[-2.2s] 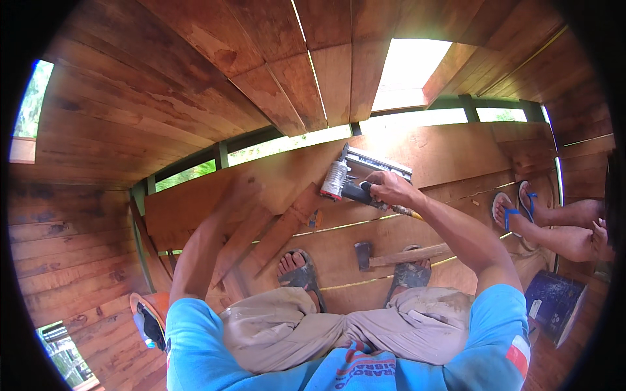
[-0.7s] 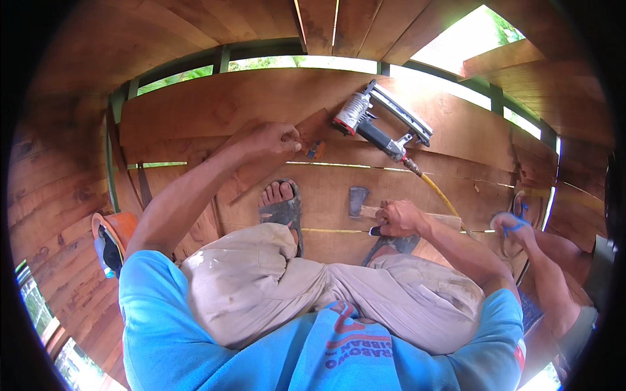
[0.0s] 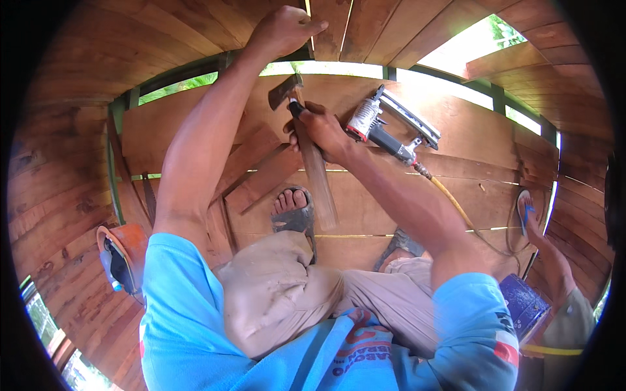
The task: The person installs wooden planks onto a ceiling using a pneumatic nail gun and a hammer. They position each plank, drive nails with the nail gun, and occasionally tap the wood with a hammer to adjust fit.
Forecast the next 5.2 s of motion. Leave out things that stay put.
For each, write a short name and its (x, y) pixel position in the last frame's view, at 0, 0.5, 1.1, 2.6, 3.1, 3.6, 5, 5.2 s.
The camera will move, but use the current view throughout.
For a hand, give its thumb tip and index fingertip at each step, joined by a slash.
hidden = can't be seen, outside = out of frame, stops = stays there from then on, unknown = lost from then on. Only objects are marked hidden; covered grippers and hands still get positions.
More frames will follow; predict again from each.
hatchet-style hammer with wooden handle: (308, 147) (301, 117) (306, 113) (316, 175) (315, 177) (316, 146) (325, 143) (323, 142)
left hand: (324, 22)/(302, 28) (325, 17)/(300, 24) (325, 16)/(299, 23) (321, 29)/(295, 40) (338, 39)/(327, 25) (333, 37)/(324, 33) (303, 73)/(298, 72) (302, 76)/(297, 74)
right hand: (296, 108)/(288, 111) (294, 80)/(288, 84) (295, 79)/(290, 82) (292, 154)/(290, 160) (291, 160)/(290, 159) (300, 127)/(311, 112) (315, 109)/(311, 109) (311, 108)/(311, 113)

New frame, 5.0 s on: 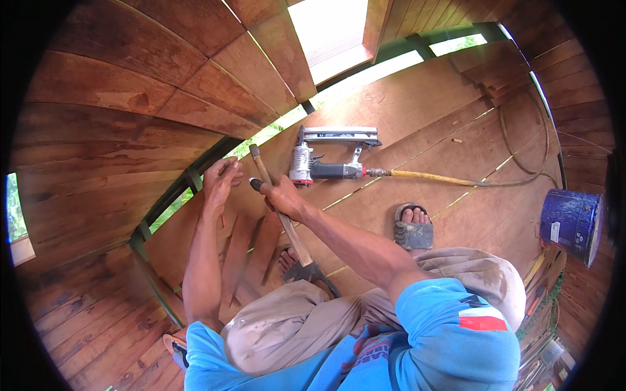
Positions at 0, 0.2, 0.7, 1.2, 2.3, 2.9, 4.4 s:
hatchet-style hammer with wooden handle: (280, 205) (279, 205) (284, 207) (280, 209) (281, 188) (280, 182) (278, 207)
left hand: (236, 161)/(236, 159) (237, 164)/(237, 161) (242, 156)/(243, 156) (240, 146)/(225, 130) (257, 178)/(261, 178) (260, 172)/(267, 175) (224, 116)/(220, 134)
right hand: (256, 186)/(259, 184) (255, 186)/(262, 186) (259, 187)/(265, 188) (258, 194)/(261, 193) (260, 173)/(263, 172) (261, 163)/(267, 159) (253, 192)/(255, 197)

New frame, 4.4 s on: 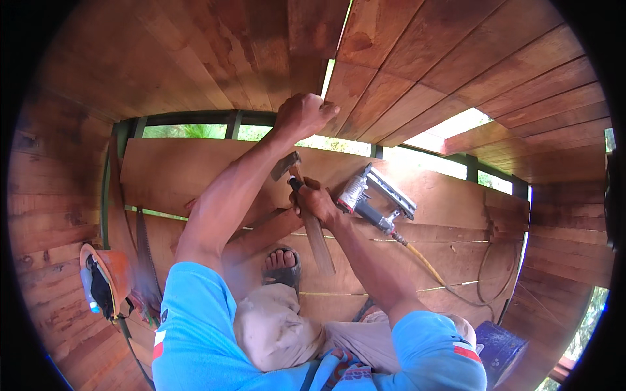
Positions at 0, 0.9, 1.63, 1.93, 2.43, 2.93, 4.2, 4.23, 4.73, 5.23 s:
hatchet-style hammer with wooden handle: (308, 210) (316, 185) (320, 189) (316, 214) (323, 218) (302, 229) (292, 226) (292, 226) (295, 229) (298, 229)
left hand: (339, 108)/(315, 115) (338, 107)/(315, 115) (337, 103)/(310, 112) (326, 111)/(312, 116) (277, 195)/(273, 197) (282, 219)/(280, 219) (353, 133)/(352, 114) (355, 131)/(353, 112) (331, 111)/(321, 108) (320, 108)/(312, 99)
right hand: (297, 182)/(292, 188) (307, 153)/(300, 156) (306, 160)/(303, 165) (304, 188)/(298, 190) (313, 191)/(311, 195) (299, 206)/(297, 207) (286, 206)/(283, 202) (286, 206)/(283, 201) (290, 207)/(286, 202) (292, 208)/(289, 206)

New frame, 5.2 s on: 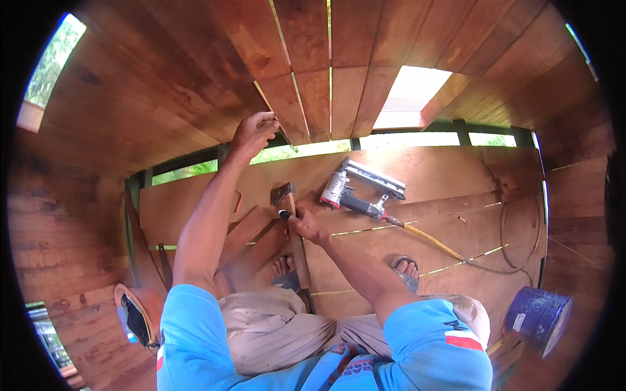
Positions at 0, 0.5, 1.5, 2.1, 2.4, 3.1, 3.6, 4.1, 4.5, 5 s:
hatchet-style hammer with wooden handle: (296, 235) (297, 235) (346, 258) stops
left hand: (279, 122)/(274, 116) (285, 134)/(277, 123) (234, 205)/(231, 202) (230, 217)/(227, 212) (233, 202)/(233, 197) (341, 179)/(347, 169) (402, 168)/(402, 160) (362, 168)/(362, 161) (312, 159)/(311, 152) (298, 160)/(297, 154)
right hand: (287, 217)/(286, 216) (289, 219)/(286, 216) (336, 263)/(346, 248) (375, 253)/(376, 244) (380, 263)/(383, 252) (369, 230)/(365, 228) (376, 225)/(370, 216) (369, 229)/(363, 221) (363, 237)/(356, 230) (364, 242)/(356, 234)

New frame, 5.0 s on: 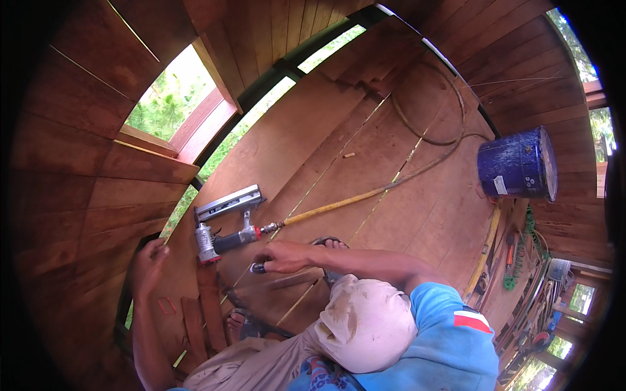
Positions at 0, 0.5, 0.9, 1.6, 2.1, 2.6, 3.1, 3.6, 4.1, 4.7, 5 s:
left hand: (165, 250)/(163, 241) (173, 271)/(166, 264) (173, 328)/(166, 324) (243, 380)/(242, 379) (263, 370)/(265, 371) (264, 370)/(265, 372) (210, 355)/(216, 362) (171, 300)/(170, 300) (168, 281)/(163, 273) (182, 264)/(176, 247) (191, 260)/(182, 240)
right hand: (263, 268)/(255, 263) (284, 259)/(271, 257) (281, 222)/(273, 218) (216, 268)/(213, 264) (208, 283)/(206, 279) (208, 289)/(205, 282) (192, 280)/(192, 266) (176, 67)/(149, 57) outside outside outside

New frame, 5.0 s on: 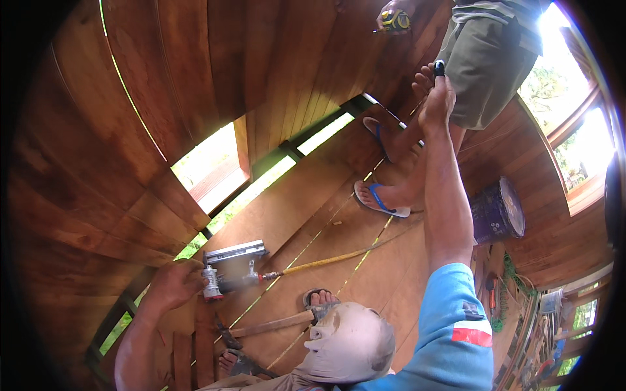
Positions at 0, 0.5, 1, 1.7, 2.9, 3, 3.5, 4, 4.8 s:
yellow tape measure: (394, 20) (394, 20) (376, 51) (213, 315) (193, 340) (193, 339) (158, 308) (160, 292) (152, 290)
left hand: (206, 283)/(199, 268) (209, 294)/(200, 279) (204, 298)/(196, 285) (241, 308)/(237, 272) (219, 313)/(218, 312) (214, 314)/(215, 314) (159, 289)/(159, 290) (163, 271)/(164, 271) (165, 267)/(164, 267)
right hand: (438, 67)/(429, 63) (360, 40)/(368, 32) (375, 65)/(377, 70) (248, 319)/(267, 318) (241, 272)/(243, 269) (243, 269)/(240, 267) (260, 275)/(251, 271) (233, 250)/(229, 246) (208, 248)/(207, 227)

